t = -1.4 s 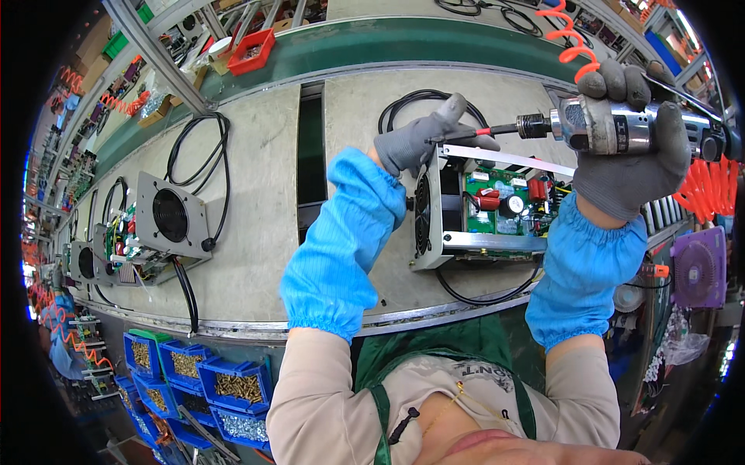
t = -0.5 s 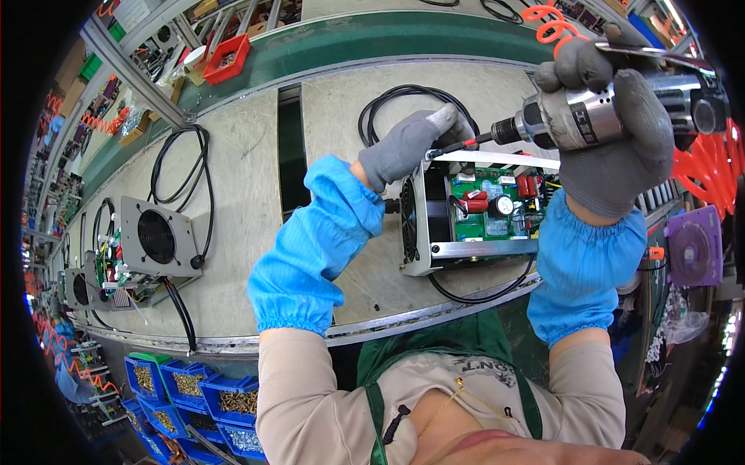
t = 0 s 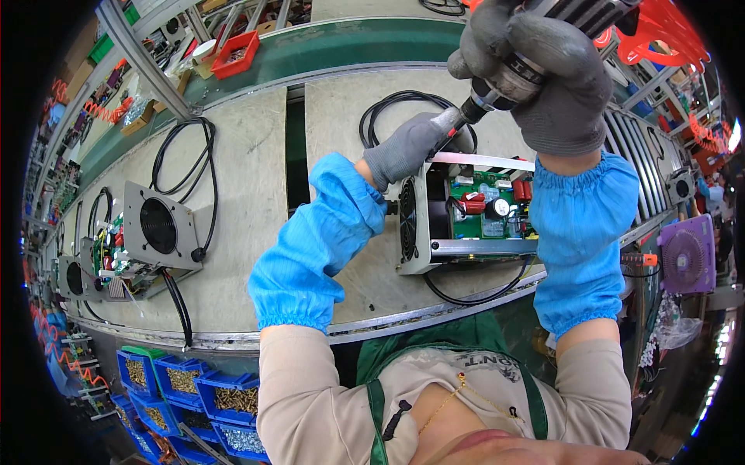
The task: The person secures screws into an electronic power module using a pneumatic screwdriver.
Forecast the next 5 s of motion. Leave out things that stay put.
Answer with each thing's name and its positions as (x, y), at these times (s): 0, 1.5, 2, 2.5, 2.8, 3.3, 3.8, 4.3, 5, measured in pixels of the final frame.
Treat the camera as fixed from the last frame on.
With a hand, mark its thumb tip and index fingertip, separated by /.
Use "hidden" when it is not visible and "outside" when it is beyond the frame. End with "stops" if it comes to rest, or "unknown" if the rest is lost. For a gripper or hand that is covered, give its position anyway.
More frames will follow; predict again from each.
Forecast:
silver pneumatic screwdriver: (530, 64) (481, 57) (484, 96) (699, 289) (679, 329) (656, 324) (653, 323) (652, 323) (643, 307)
left hand: (451, 108)/(466, 150) (445, 108)/(458, 143) (336, 217)/(351, 209) (369, 292)/(365, 286) (368, 280)/(363, 271) (533, 314)/(531, 293) (545, 320)/(538, 290) (547, 311)/(543, 285) (530, 288)/(530, 269)
right hand: (558, 13)/outside outside/(451, 20) (557, 4)/outside unknown

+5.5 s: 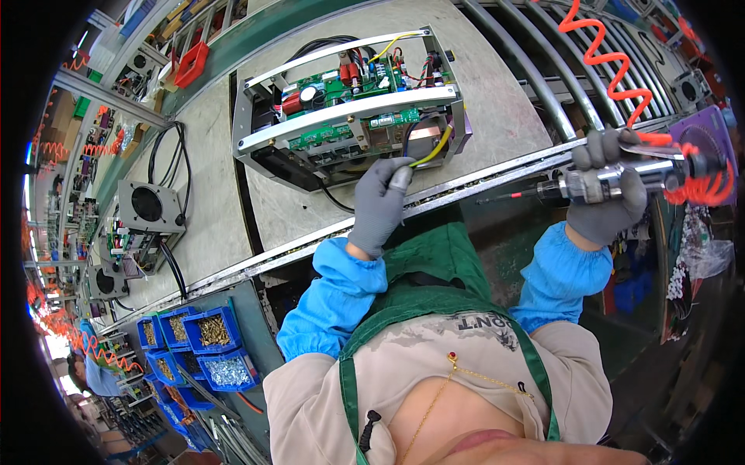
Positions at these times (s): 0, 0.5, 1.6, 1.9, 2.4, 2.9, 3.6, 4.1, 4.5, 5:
silver pneumatic screwdriver: (611, 180) (507, 110) (493, 82) (486, 78) (508, 84) (513, 84) (504, 84) (489, 77) (488, 77) (482, 81)
left hand: (406, 173)/(408, 161) (398, 148)/(402, 141) (352, 200)/(351, 181) (343, 191)/(341, 180) (265, 153)/(264, 139) (284, 115)/(284, 122) (283, 159)/(282, 154) (358, 202)/(357, 187) (425, 169)/(421, 156) (408, 95)/(405, 77)
right hand: (628, 180)/(619, 127) (489, 143)/(475, 113) (482, 126)/(451, 79) (477, 127)/(445, 75) (494, 126)/(465, 79) (503, 122)/(476, 77) (491, 125)/(462, 76) (485, 128)/(451, 71) (475, 131)/(448, 72) (473, 132)/(441, 72)

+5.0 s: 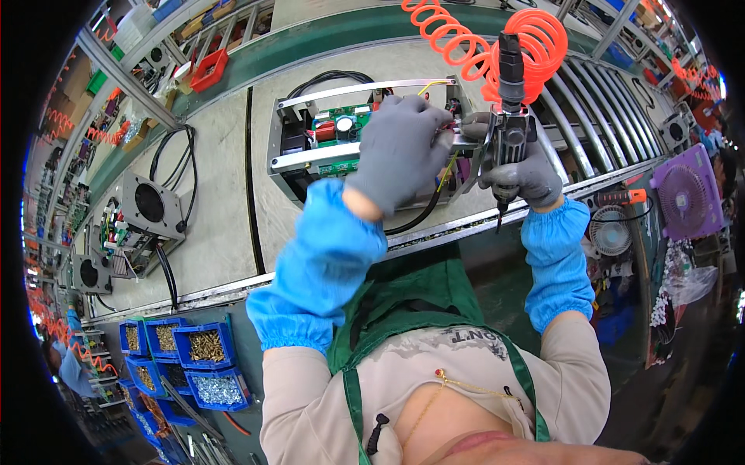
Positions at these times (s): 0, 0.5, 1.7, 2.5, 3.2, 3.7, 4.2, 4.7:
silver pneumatic screwdriver: (510, 134) (533, 130) (592, 90) (579, 68) (557, 56) (544, 59) (547, 59) (564, 66)
left hand: (445, 138)/(444, 121) (464, 117)/(458, 111) (466, 128)/(475, 121) (472, 155)/(475, 109) (466, 154)/(474, 107) (471, 134)/(473, 100) (475, 131)/(475, 100) (252, 181)/(251, 162)
right hand: (499, 177)/(475, 121) (520, 171)/(500, 116) (606, 64)/(600, 0) (561, 42)/(562, 2) (553, 41)/(527, 26) (535, 18)/outside (538, 25)/(519, 23) (584, 35)/(546, 8)

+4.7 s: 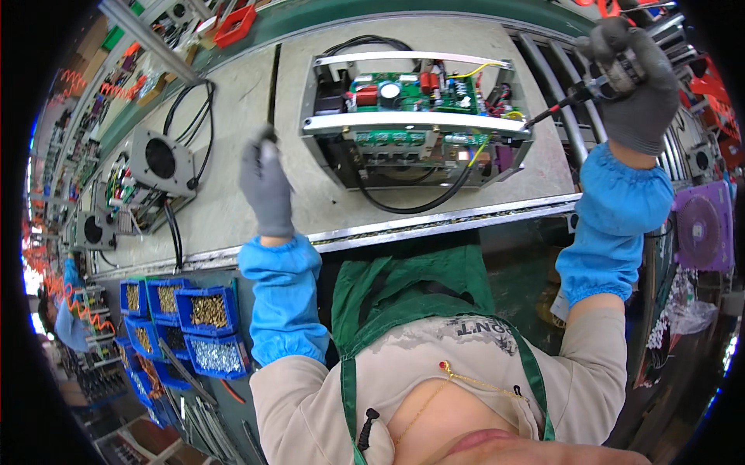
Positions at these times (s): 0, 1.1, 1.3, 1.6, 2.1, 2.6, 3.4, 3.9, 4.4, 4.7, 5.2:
silver pneumatic screwdriver: (619, 76) (630, 259) (567, 227) (547, 219) (551, 226) stops
power module with aluminum top rails: (413, 120) (598, 122) (663, 136) stops
gray pallet board: (413, 195) (563, 105) (608, 113) stops
open power module with purple front panel: (151, 178) (151, 178) (151, 178) (151, 178) (136, 191) (166, 169) (330, 106) (384, 117) (423, 113) stops
gray pallet board: (200, 165) (200, 165) (200, 165) (200, 165) (193, 181) (223, 166) (331, 131) (359, 128) (384, 125) stops
left hand: (276, 143)/(277, 123) (550, 197)/(554, 180) (518, 228)/(528, 214) (294, 203)/(295, 189) (183, 185)/(171, 193) (246, 165)/(227, 166) (288, 189)/(268, 191) (319, 191)/(301, 188) (371, 194)/(363, 172) (375, 187)/(356, 158) (381, 187)/(350, 152)
right hand: (651, 55)/(615, 17) (624, 273)/(624, 234) (561, 229)/(562, 212) (545, 210)/(549, 204) (551, 214)/(554, 208) (554, 214)/(557, 208) (416, 125)/(424, 102) (460, 146)/(470, 144) (387, 132)/(383, 122) (357, 113)/(361, 101) (367, 123)/(369, 113)

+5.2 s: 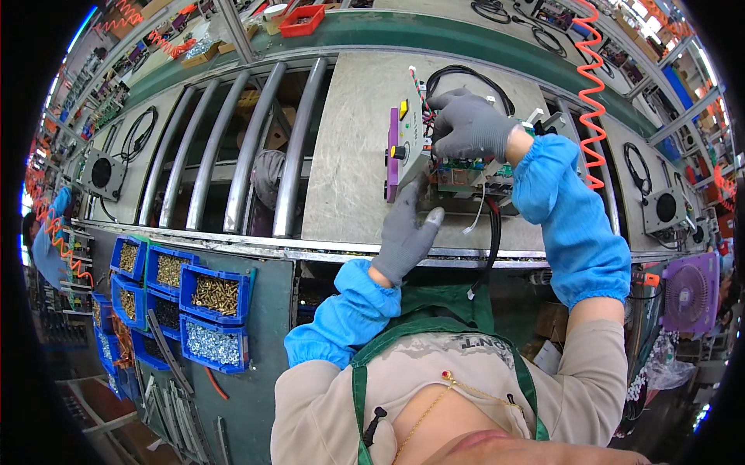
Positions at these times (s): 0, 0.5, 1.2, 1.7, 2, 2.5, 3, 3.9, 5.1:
left hand: (438, 213)/(416, 173) (449, 197)/(422, 151) (443, 200)/(423, 162) (453, 194)/(432, 164) (452, 186)/(451, 175) (440, 176)/(454, 181) (431, 172)/(454, 180) (438, 181)/(452, 164) (458, 229)/(456, 217)
right hand: (445, 152)/(444, 143) (441, 135)/(443, 128) (440, 164)/(447, 146) (470, 119)/(466, 112) (440, 138)/(431, 120) (459, 167)/(445, 154) (457, 171)/(449, 162) (458, 148)/(449, 144) (509, 264)/(490, 252)

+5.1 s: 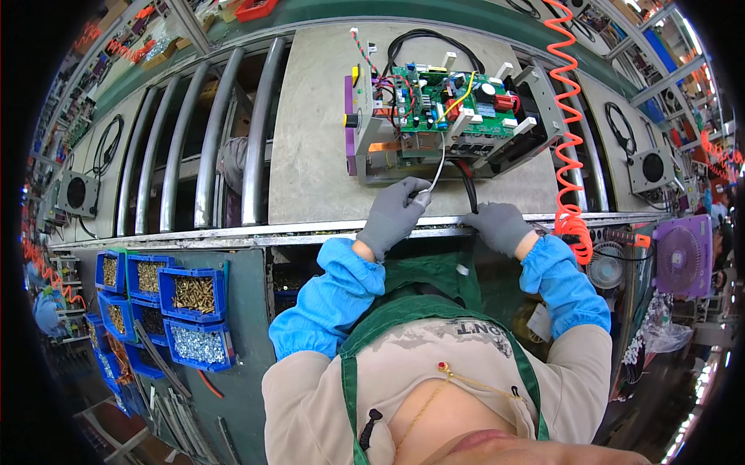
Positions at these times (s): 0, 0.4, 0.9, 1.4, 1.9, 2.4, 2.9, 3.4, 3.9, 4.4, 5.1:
left hand: (429, 197)/(426, 185) (471, 219)/(467, 166) (462, 185)/(454, 165) (462, 152)/(461, 139) (457, 87)/(464, 72) (434, 96)/(434, 73) (437, 100)/(445, 79) (446, 113)/(446, 111) (426, 131)/(418, 108) (438, 140)/(445, 132) (442, 128)/(443, 117)
right hand: (489, 230)/(468, 219) (470, 207)/(470, 184) (463, 190)/(462, 166) (470, 187)/(478, 155) (455, 202)/(453, 169) (489, 234)/(477, 232) (486, 244)/(482, 233) (462, 125)/(452, 115) (451, 101)/(452, 93) (453, 101)/(452, 90) (455, 94)/(445, 81)

